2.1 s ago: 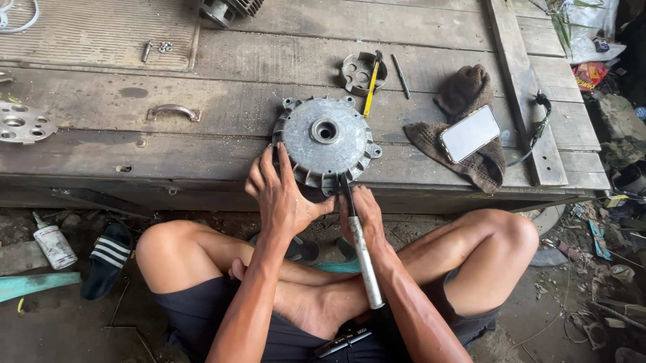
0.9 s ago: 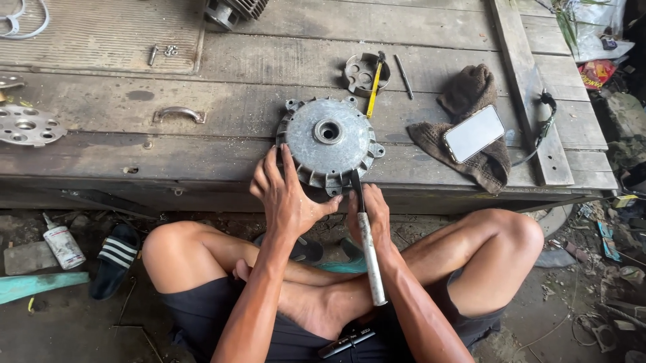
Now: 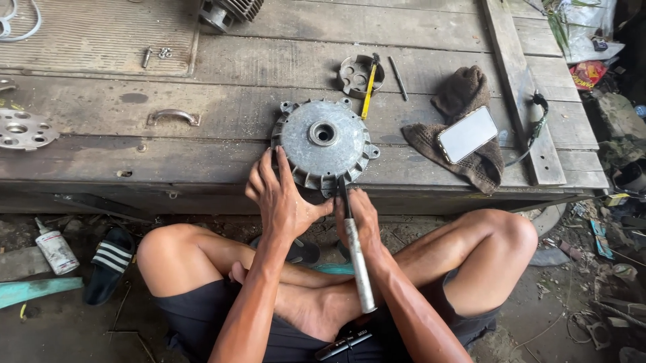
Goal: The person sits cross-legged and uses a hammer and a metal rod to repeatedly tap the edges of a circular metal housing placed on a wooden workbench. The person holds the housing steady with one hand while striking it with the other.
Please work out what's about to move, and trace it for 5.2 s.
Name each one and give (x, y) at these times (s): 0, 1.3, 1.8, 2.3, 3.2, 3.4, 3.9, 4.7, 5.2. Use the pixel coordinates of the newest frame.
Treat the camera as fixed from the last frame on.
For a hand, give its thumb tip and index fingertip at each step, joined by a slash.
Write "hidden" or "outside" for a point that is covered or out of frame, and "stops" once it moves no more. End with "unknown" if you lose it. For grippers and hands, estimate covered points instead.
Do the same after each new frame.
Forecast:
left hand: (338, 204)/(279, 149) (323, 187)/(277, 153) stops

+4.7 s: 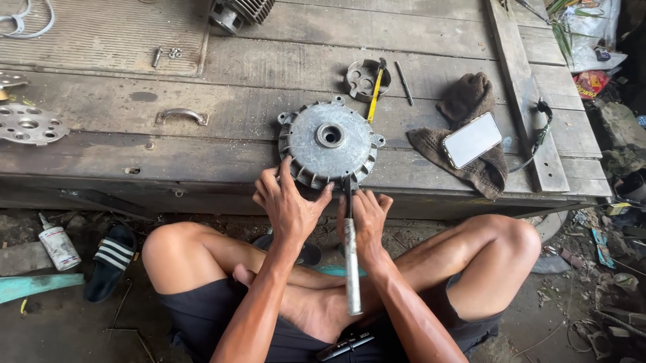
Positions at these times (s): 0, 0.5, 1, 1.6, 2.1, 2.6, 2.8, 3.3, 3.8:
black blade tool with metal pipe handle: (350, 246) (356, 245) (355, 244) (356, 251) (351, 247) (359, 247) (354, 248) (365, 253) (354, 246)
right hand: (342, 198)/(344, 214) (346, 196)/(349, 212) (345, 198)/(347, 213) (343, 205)/(351, 222) (342, 202)/(347, 218) (344, 203)/(349, 216) (337, 203)/(345, 219) (348, 205)/(354, 223) (338, 199)/(345, 216)

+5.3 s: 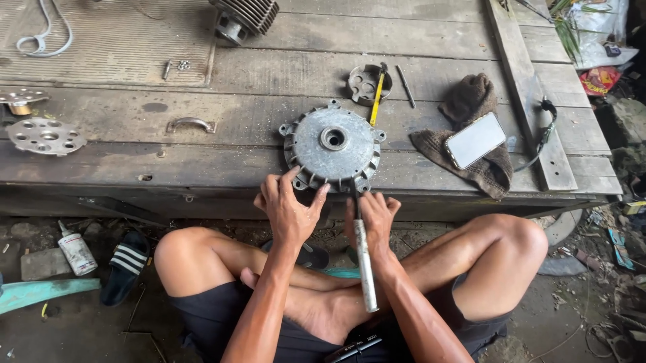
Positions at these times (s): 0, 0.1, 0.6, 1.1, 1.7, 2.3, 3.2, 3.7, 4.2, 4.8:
black blade tool with metal pipe handle: (361, 246) (360, 247) (391, 250) (425, 233) (406, 197) (398, 172) (393, 166) (386, 154) (381, 156) (371, 137)
left hand: (327, 191)/(297, 171) (327, 193)/(299, 171) (305, 194)/(295, 171) (328, 190)/(294, 147) (339, 200)/(298, 149) (344, 199)/(300, 152) (344, 198)/(300, 152) (346, 199)/(301, 153) (340, 200)/(302, 151) (325, 208)/(297, 153)
right hand: (348, 202)/(355, 218) (345, 203)/(352, 219) (373, 205)/(371, 202) (378, 209)/(377, 205) (364, 201)/(362, 192) (368, 182)/(371, 179) (372, 182)/(371, 180) (368, 181)/(372, 188) (371, 181)/(375, 185) (375, 178)/(372, 175)

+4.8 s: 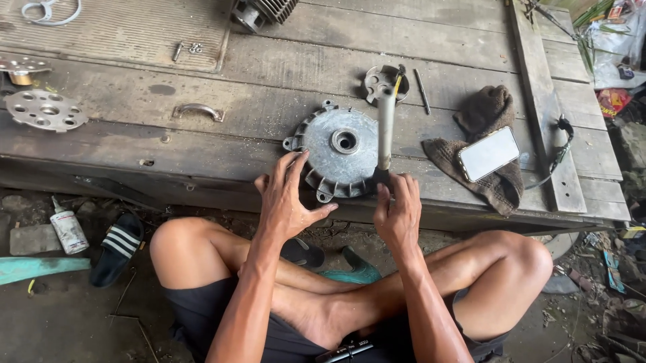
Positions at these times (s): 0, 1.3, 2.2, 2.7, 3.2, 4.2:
round finned metal housing: (339, 151) (352, 149) stops
black blade tool with metal pipe handle: (385, 141) (441, 165) (437, 162) (427, 157) (440, 164) (441, 182)
left hand: (330, 211)/(307, 151) (351, 200)/(315, 149) stops
right hand: (384, 184)/(381, 181) (389, 191)/(392, 193) (386, 187)/(391, 196) (381, 186)/(385, 195) (390, 189)/(389, 194) (382, 192)/(379, 190)

